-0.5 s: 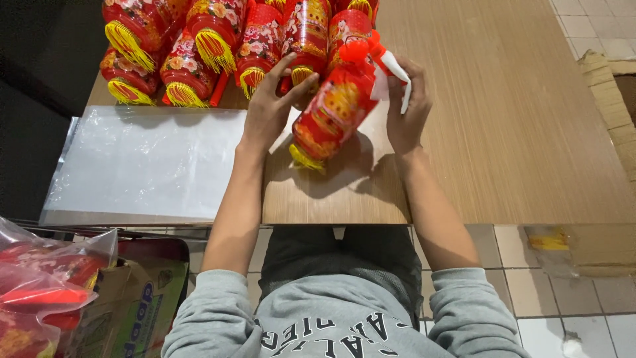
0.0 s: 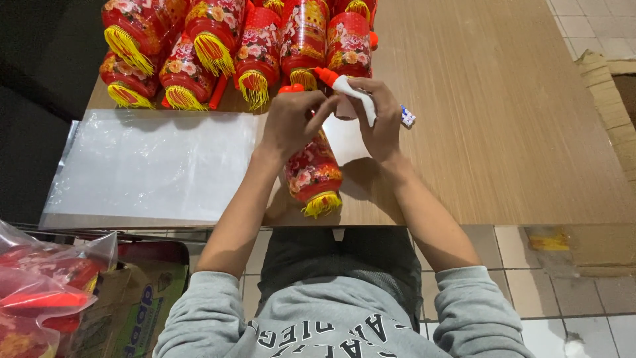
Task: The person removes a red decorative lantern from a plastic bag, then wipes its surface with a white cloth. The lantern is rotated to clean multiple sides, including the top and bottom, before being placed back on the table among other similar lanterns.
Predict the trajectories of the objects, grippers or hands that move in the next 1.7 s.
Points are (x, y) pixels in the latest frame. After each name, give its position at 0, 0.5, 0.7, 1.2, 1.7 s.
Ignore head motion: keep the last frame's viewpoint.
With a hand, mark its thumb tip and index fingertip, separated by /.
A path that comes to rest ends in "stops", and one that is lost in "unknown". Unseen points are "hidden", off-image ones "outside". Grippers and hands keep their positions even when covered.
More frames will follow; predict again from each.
red lantern with yellow tassel: (310, 159) (304, 143) (290, 114) (282, 109) (281, 104)
white cloth: (356, 97) (378, 84) (378, 84) (355, 96) (388, 80)
left hand: (340, 100)/(328, 116) (317, 157)/(325, 117) (295, 135)/(320, 116) (345, 93)/(346, 80) (340, 105)/(337, 92)
right hand: (352, 95)/(350, 84) (381, 80)/(376, 71) (382, 80)/(377, 71) (349, 94)/(343, 87) (389, 71)/(383, 83)

